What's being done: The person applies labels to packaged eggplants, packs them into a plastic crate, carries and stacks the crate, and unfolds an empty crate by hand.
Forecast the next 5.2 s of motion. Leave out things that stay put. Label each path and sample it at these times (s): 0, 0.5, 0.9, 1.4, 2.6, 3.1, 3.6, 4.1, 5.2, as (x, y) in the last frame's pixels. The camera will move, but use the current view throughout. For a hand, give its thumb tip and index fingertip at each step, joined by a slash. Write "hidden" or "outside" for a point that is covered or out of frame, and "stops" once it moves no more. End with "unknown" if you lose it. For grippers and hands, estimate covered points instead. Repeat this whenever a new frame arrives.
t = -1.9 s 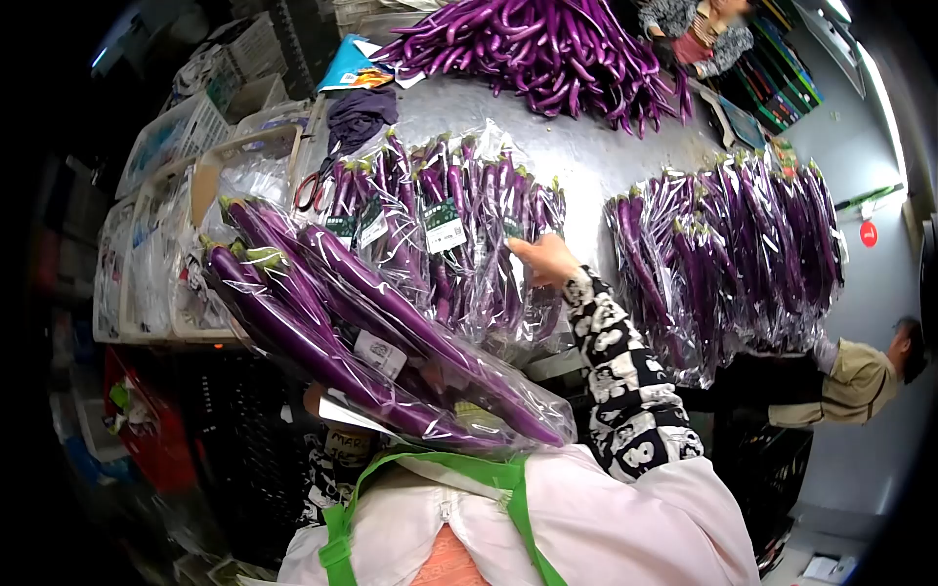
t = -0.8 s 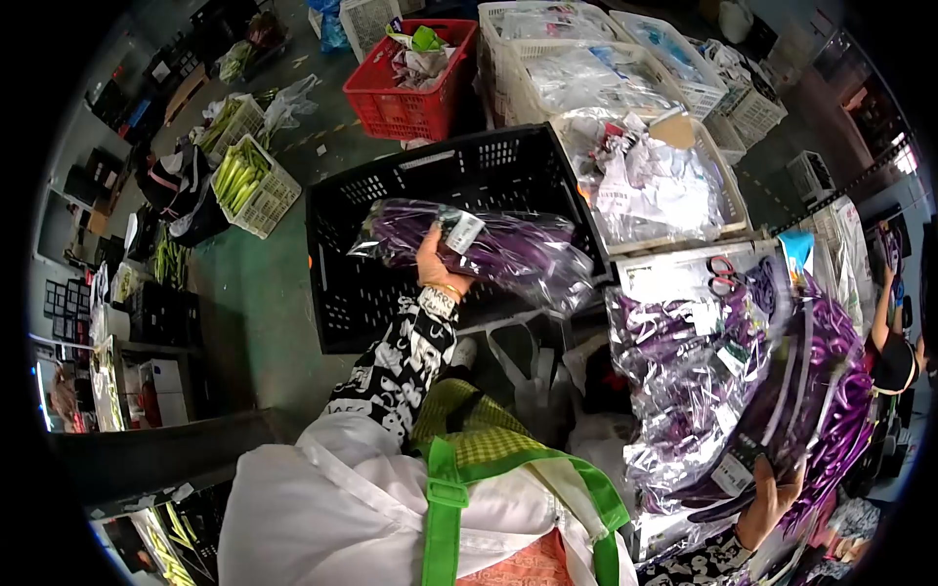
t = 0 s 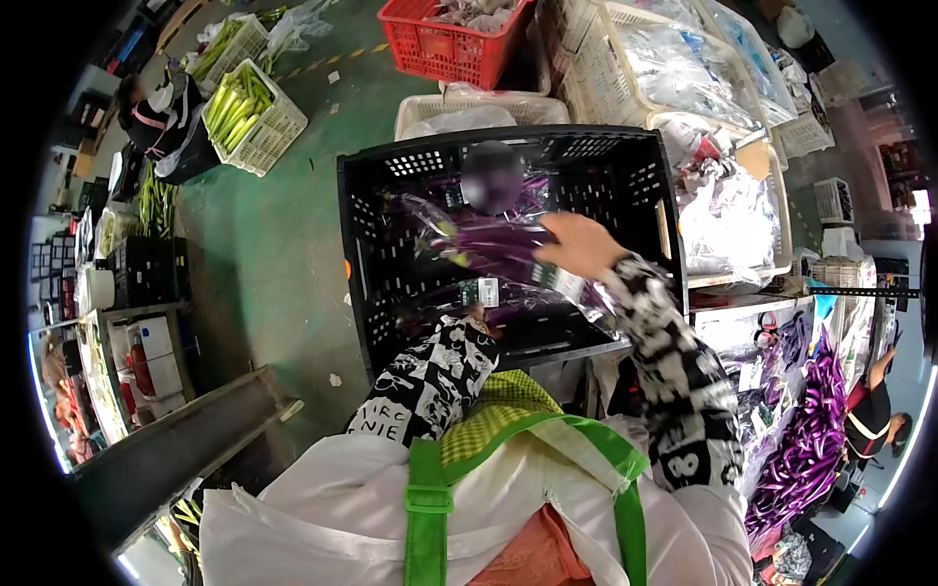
pair of bagged eggplant packs: (476, 297) (486, 233) (494, 247) (494, 247) (494, 247) (494, 247) (494, 247) hidden hidden
bagged eggplant pack: (513, 256) (489, 244) (489, 244) (489, 244) (489, 244) (489, 244) (489, 244) hidden hidden
bagged eggplant pack: hidden hidden hidden (692, 498) (744, 414) (757, 435) (691, 365) (467, 227) (480, 295)
bagged eggplant pack: hidden hidden hidden (695, 475) (740, 428) (771, 423) (716, 330) (479, 209) (471, 195)
bagged eggplant pack: hidden hidden hidden (713, 449) hidden hidden (736, 447) (727, 479) (492, 244)
left hand: (492, 295)/(490, 307) (518, 291)/(524, 250) (513, 267)/(519, 235) (710, 403)/(712, 397) (742, 400)/(743, 393) (749, 434)/(757, 424) (698, 344)/(702, 334) (445, 203)/(460, 194) (479, 317)/(481, 322)
right hand: (543, 255)/(546, 230) (579, 330)/(589, 306) (715, 457)/(726, 453) (696, 498)/(693, 498) (751, 418)/(757, 415) (770, 452)/(778, 429) (726, 451)/(721, 454) (735, 484)/(732, 484) (528, 222)/(539, 191)

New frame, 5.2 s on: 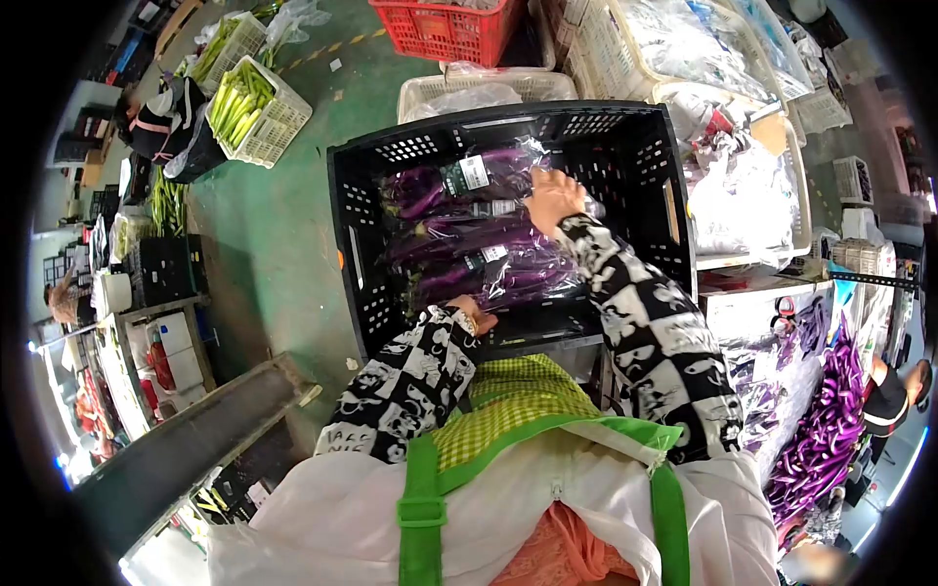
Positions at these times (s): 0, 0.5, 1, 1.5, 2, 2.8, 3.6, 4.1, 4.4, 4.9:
bagged eggplant pack: (484, 278) (510, 277) (503, 285) (529, 292) (479, 306) stops
bagged eggplant pack: (491, 227) (496, 227) (452, 245) stops
bagged eggplant pack: hidden hidden hidden hidden (715, 466) (723, 489) (762, 458) (734, 450) (688, 471) (527, 463)
bagged eggplant pack: hidden hidden hidden hidden (724, 435) (724, 435) (735, 459) (784, 490) (711, 438) (542, 352)
bagged eggplant pack: hidden hidden hidden hidden (726, 397) (726, 397) (726, 397) (726, 397) (726, 397) (714, 421)
left hand: (482, 301)/(485, 306) (508, 294)/(498, 246) (509, 310)/(505, 275) (517, 248)/(518, 210) (665, 302)/(677, 283) (741, 473)/(743, 451) (770, 476)/(772, 454) (721, 479)/(728, 480) (659, 481)/(692, 469) (485, 498)/(387, 454)
right hand: (527, 203)/(538, 170) (568, 218)/(572, 224) (571, 276)/(571, 272) (579, 296)/(587, 278) (733, 474)/(722, 475) (732, 488)/(734, 485) (751, 450)/(744, 447) (797, 494)/(791, 476) (763, 444)/(748, 444) (749, 436)/(743, 433)

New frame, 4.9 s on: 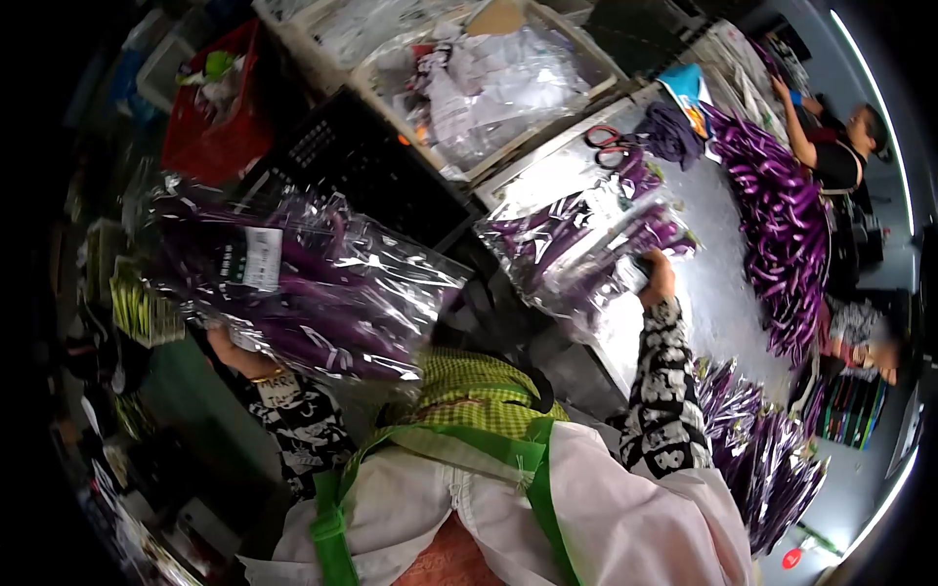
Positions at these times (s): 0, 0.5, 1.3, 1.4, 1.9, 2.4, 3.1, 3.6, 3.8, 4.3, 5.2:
bagged eggplant pack: (286, 315) (237, 373) (279, 450) (288, 455) (295, 453) (295, 456) (291, 428) (291, 300) (318, 276) (306, 266) (310, 292)
bagged eggplant pack: (293, 267) (226, 342) (261, 430) (271, 436) (277, 435) (277, 434) (271, 402) (296, 262) (326, 237) (356, 229) (368, 156)
bagged eggplant pack: (616, 267) (613, 197) (322, 223) (318, 221) (304, 221) (314, 209) stops
left hand: (253, 327)/(213, 322) (202, 402)/(200, 383) (258, 484)/(253, 472) (270, 491)/(264, 481) (274, 490)/(270, 480) (276, 486)/(269, 477) (282, 447)/(274, 464) (279, 305)/(284, 297) (314, 279)/(321, 270) (328, 255)/(319, 253) (333, 243)/(321, 240)
right hand: (646, 252)/(640, 254) (606, 187)/(605, 161) (320, 224)/(312, 223) (323, 225)/(311, 224) (306, 219)/(291, 213) (327, 242)/(300, 235) (360, 235)/(335, 248) (333, 234)/(324, 231) (324, 244)/(317, 244) (340, 233)/(336, 225) (385, 266)/(370, 259)

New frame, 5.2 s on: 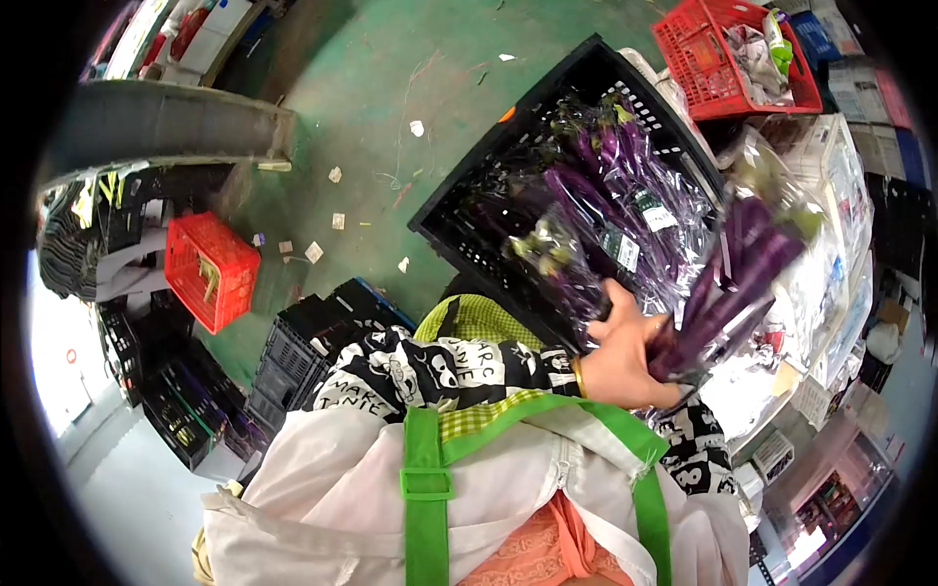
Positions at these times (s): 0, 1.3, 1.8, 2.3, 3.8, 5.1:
bagged eggplant pack: (586, 293) (612, 322) hidden hidden hidden hidden
bagged eggplant pack: (718, 300) (628, 258) hidden hidden hidden hidden
bagged eggplant pack: hidden hidden (479, 563) (488, 534) (545, 523) (545, 523)
strip of labels on white backing: hidden (432, 573) (432, 573) (432, 573) outside (507, 543)
left hand: (671, 389)/(674, 357) (556, 313)/(599, 309) (615, 350)/(616, 346) (472, 561)/(489, 543) outside (504, 525)/(507, 516)
right hand: (587, 320)/(592, 289) (612, 400)/(625, 392) (454, 546)/(460, 569) (468, 549)/(461, 554) outside (554, 555)/(554, 552)

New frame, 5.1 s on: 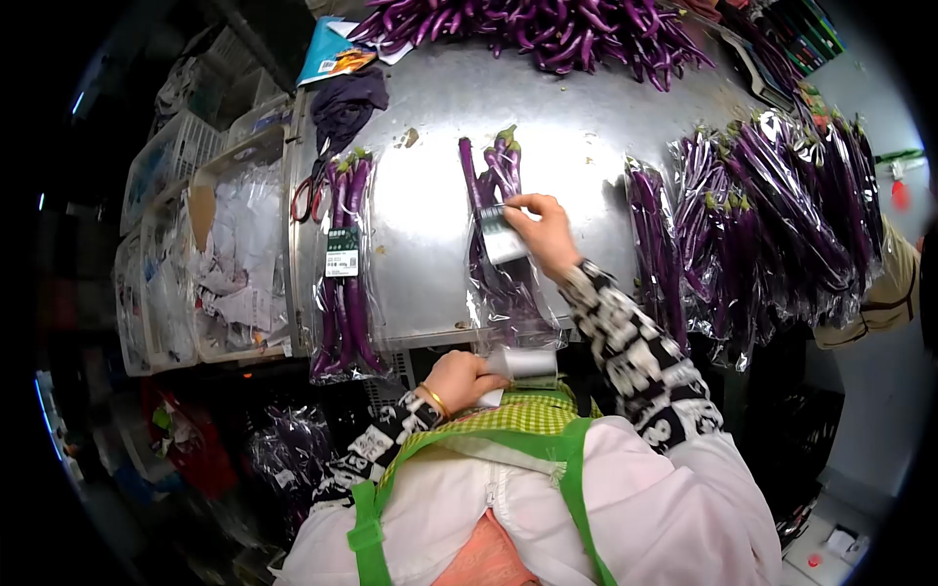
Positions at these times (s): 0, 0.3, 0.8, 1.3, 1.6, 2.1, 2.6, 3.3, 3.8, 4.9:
bagged eggplant pack: (501, 242) (439, 239) stops
bagged eggplant pack: (654, 249) (654, 249) (650, 238) (555, 224) (486, 228) stops
bagged eggplant pack: hidden hidden hidden hidden hidden hidden (739, 269) (739, 269) (740, 254) (586, 211)
strip of labels on white backing: (516, 366) (546, 387) (588, 375) (580, 337) (579, 330) (566, 329) (559, 337) (606, 349) (587, 384) (616, 344)
green and white label: (500, 234) (437, 218) (429, 223) stops
green and white label: hidden hidden hidden hidden (582, 333) (570, 326) (578, 262) (478, 216) stops
left hand: (503, 381)/(495, 380) (543, 389)/(539, 379) (583, 387)/(579, 375) (583, 315)/(587, 309) (582, 306)/(583, 307) (566, 303)/(565, 301) (545, 363)/(524, 357) (575, 333)/(591, 324) (585, 380)/(584, 369) (609, 320)/(614, 313)
right hand: (504, 217)/(504, 213) (440, 220)/(464, 179) (640, 292)/(669, 265) (552, 282)/(569, 242) (618, 292)/(599, 274) (586, 314)/(583, 295) (582, 235)/(582, 230) (660, 235)/(688, 209) (740, 303)/(759, 282) (660, 351)/(653, 321)

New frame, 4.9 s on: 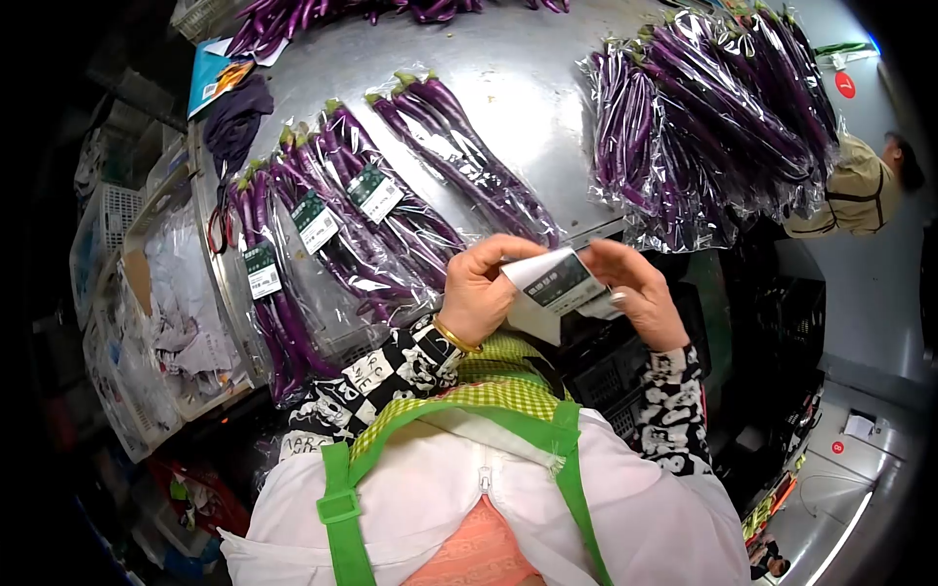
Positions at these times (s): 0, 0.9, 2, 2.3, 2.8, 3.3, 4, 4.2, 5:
bagged eggplant pack: (623, 132) (623, 132) (568, 147) (498, 153) (533, 138) stops
bagged eggplant pack: hidden hidden (648, 130) (648, 130) (648, 130) (648, 130) (614, 146) (574, 161) (585, 155)
strip of labels on white backing: (550, 290) (534, 288) (581, 280) (563, 250) (555, 251) (555, 274) (601, 254) (596, 246) (561, 271)
green and white label: (564, 286) (467, 153) (422, 172) stops
green and white label: hidden hidden hidden (595, 241) (581, 238) (510, 163) (495, 160) stops
green and white label: hidden hidden hidden hidden hidden hidden hidden (610, 252) (619, 228)
left hand: (538, 264)/(541, 255) (500, 302)/(486, 297) (566, 279)/(584, 264) (550, 226)/(556, 224) (548, 228)/(544, 240) (528, 311)/(521, 304) (585, 252)/(585, 251) (580, 232)/(585, 226) (567, 276)/(544, 278)
right hand: (607, 285)/(592, 252) (466, 150)/(465, 137) (574, 161)/(587, 152) (540, 182)/(548, 168) (581, 217)/(577, 208) (489, 150)/(493, 136) (611, 188)/(638, 172) (587, 210)/(612, 185) (628, 207)/(629, 203)

